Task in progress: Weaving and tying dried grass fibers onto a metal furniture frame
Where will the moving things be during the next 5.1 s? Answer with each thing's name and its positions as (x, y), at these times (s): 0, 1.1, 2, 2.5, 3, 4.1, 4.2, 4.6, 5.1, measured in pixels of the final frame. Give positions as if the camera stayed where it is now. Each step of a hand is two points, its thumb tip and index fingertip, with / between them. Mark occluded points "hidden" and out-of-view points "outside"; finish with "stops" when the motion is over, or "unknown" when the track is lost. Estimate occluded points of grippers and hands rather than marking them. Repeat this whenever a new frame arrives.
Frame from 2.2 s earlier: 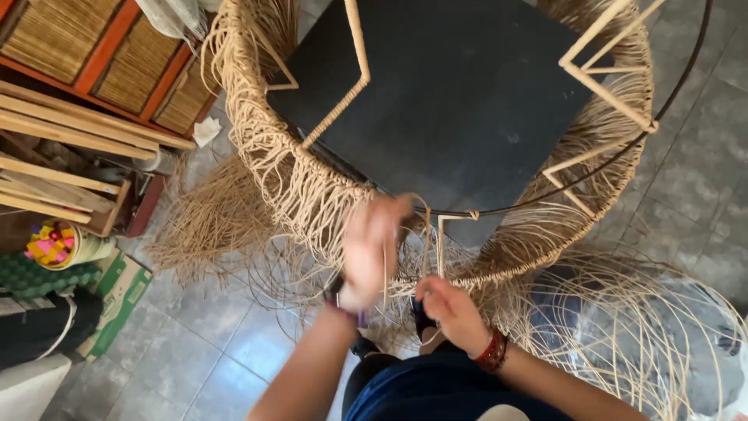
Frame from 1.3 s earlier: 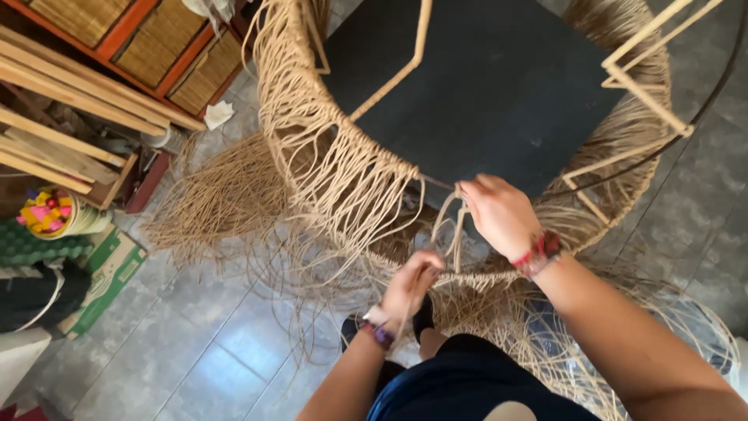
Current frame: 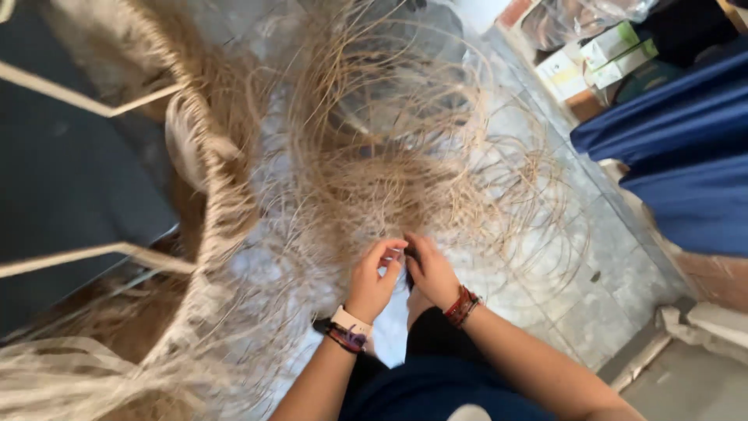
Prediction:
long tan fiber strand: hidden (430, 210) (528, 293) (577, 290) (592, 262) (618, 282) (623, 293) (599, 289) (604, 311)
left hand: (397, 260)/(406, 245) (416, 218)/(441, 229) (514, 233)/(530, 230) (593, 288)/(587, 280) (587, 320)/(583, 307) (566, 330)/(571, 323) (602, 297)/(619, 277) (570, 329)/(578, 336) (569, 256)/(590, 258)
right hand: (406, 259)/(401, 232) (439, 213)/(432, 226) (540, 316)/(539, 325) (573, 297)/(573, 312) (584, 269)/(575, 283) (626, 254)/(606, 265) (615, 288)/(601, 307) (628, 250)/(589, 251) (607, 317)/(591, 331)

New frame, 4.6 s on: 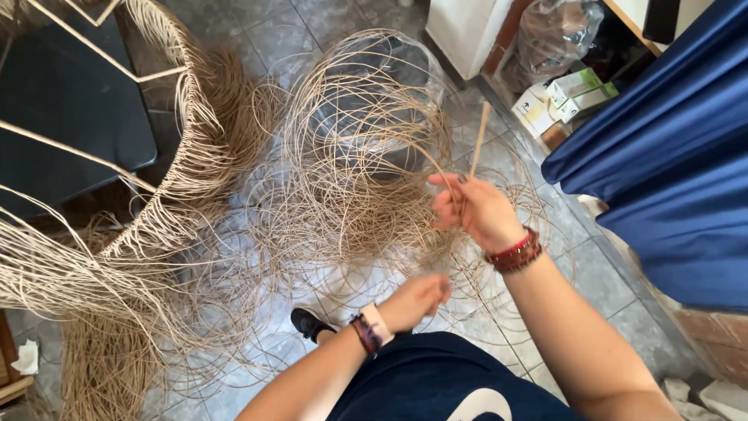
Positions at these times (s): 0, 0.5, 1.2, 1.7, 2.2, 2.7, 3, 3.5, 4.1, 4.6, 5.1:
long tan fiber strand: (453, 234) (434, 237) (431, 207) (448, 249) (353, 250) (239, 259) (155, 280) (105, 284) (81, 233) (43, 205) (81, 181)
left hand: (441, 286)/(448, 294) (382, 164)/(402, 168) (385, 171)/(409, 178) (447, 259)/(442, 217) (341, 280)/(306, 225) (235, 293)/(205, 256) (113, 342)/(127, 350) (77, 348)/(90, 341) (80, 252)/(68, 243) (1, 254)/(8, 243) outside/(13, 234)
right hand: (459, 183)/(431, 185) (454, 258)/(444, 275) (472, 234)/(461, 243) (447, 250)/(445, 251) (391, 235)/(393, 231) (258, 242)/(267, 242) (208, 215)/(220, 216) (150, 228)/(171, 227) (98, 222)/(107, 229) (90, 151)/(100, 157) (89, 137)/(88, 147)

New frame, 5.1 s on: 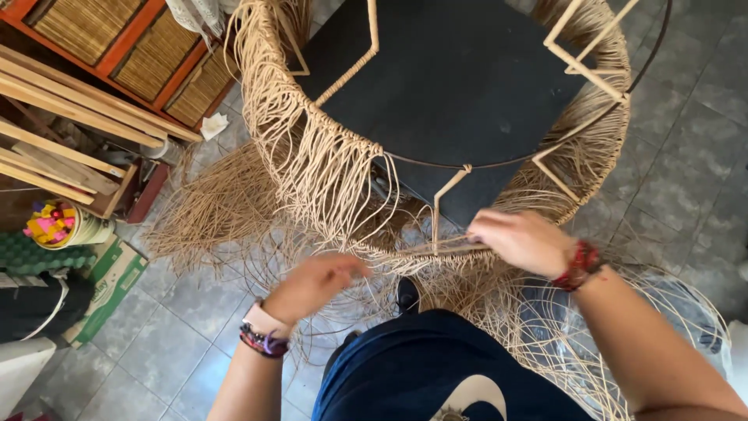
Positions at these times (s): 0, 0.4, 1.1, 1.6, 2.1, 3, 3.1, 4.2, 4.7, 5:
long tan fiber strand: (432, 246) (421, 136) (441, 197) (449, 197) (430, 223) (425, 216) (421, 214) (415, 211) stops
left hand: (351, 268)/(365, 261) (422, 231)/(433, 208) (435, 232)/(437, 230) (448, 187)/(441, 175) (431, 244)/(438, 237) (431, 254)/(443, 265) (441, 273)/(433, 276) (434, 296)/(424, 306) (439, 263)/(433, 289) (430, 278)/(432, 285)
right hand: (484, 235)/(472, 235) (449, 142)/(437, 134) (445, 229)/(435, 218) (457, 200)/(453, 199) (431, 208)/(435, 210) (433, 205)/(431, 208) (433, 203)/(430, 207) stops

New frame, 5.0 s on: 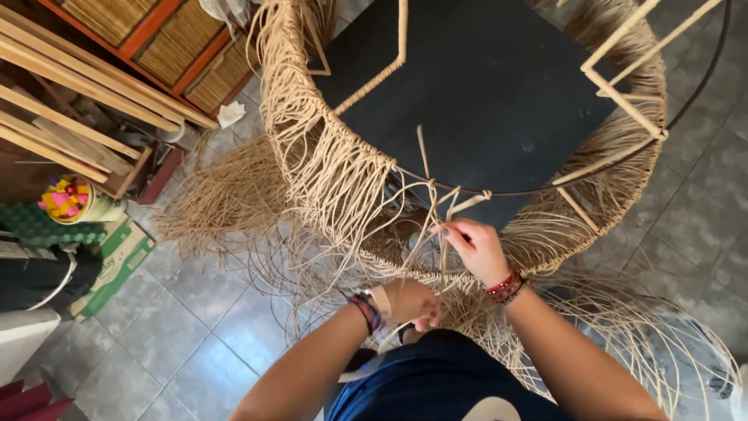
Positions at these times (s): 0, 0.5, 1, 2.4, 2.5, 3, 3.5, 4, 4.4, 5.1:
long tan fiber strand: (425, 228) (431, 227) (429, 215) (430, 223) (432, 224) (446, 232) (357, 231) hidden hidden hidden
left hand: (435, 302)/(437, 309) (440, 276)/(447, 274) (437, 204)/(436, 206) (417, 182)/(424, 170) (414, 232)/(425, 222) (438, 237)/(445, 255) (308, 290)/(305, 277) (374, 307)/(372, 296) outside outside
right hand: (441, 228)/(437, 229) (441, 233)/(436, 234) (446, 227)/(435, 222) (447, 275)/(436, 277) (440, 278)/(429, 280) (473, 210)/(466, 205) (406, 175)/(407, 174) (444, 273)/(449, 241) outside outside

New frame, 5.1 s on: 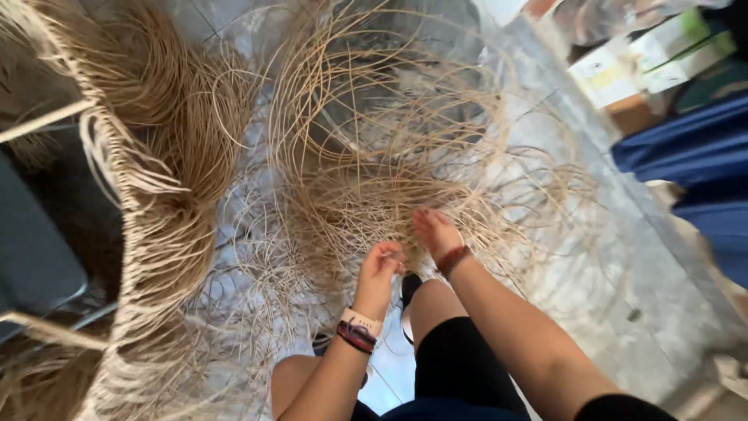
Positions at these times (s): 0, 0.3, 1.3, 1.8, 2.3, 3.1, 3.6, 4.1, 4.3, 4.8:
long tan fiber strand: hidden (398, 172) (520, 405) (603, 393) outside outside outside outside outside outside
left hand: (396, 255)/(397, 250) (382, 259)/(386, 254) outside (516, 379)/(534, 353) outside outside outside outside outside outside
right hand: (422, 211)/(420, 206) (400, 169)/(398, 170) (540, 329)/(506, 316) (623, 405)/(609, 420) outside/(673, 412) outside outside outside outside outside

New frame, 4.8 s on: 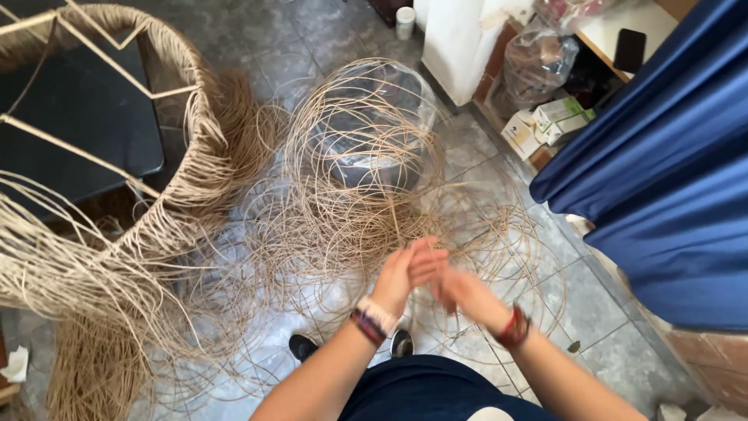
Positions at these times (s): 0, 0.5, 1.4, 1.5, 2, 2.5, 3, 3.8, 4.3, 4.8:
long tan fiber strand: (427, 269) (434, 257) (434, 256) (430, 256) (426, 236) (405, 243) (334, 265) (163, 282) (104, 240) (67, 196)
left hand: (412, 245)/(435, 244) (434, 306)/(439, 320) (419, 227)/(436, 219) (428, 237)/(445, 228) (387, 237)/(392, 244) (338, 269)/(342, 266) (282, 305)/(284, 310) (159, 291)/(136, 264) (113, 254)/(96, 250) (52, 215)/(57, 212)
right hand: (440, 282)/(441, 298) (430, 211)/(419, 207) (441, 279)/(423, 288) (433, 278)/(418, 291) (483, 263)/(472, 260) (509, 243)/(513, 250) (394, 252)/(395, 251) (170, 271)/(176, 268) (105, 231)/(117, 231) (87, 173)/(89, 184)

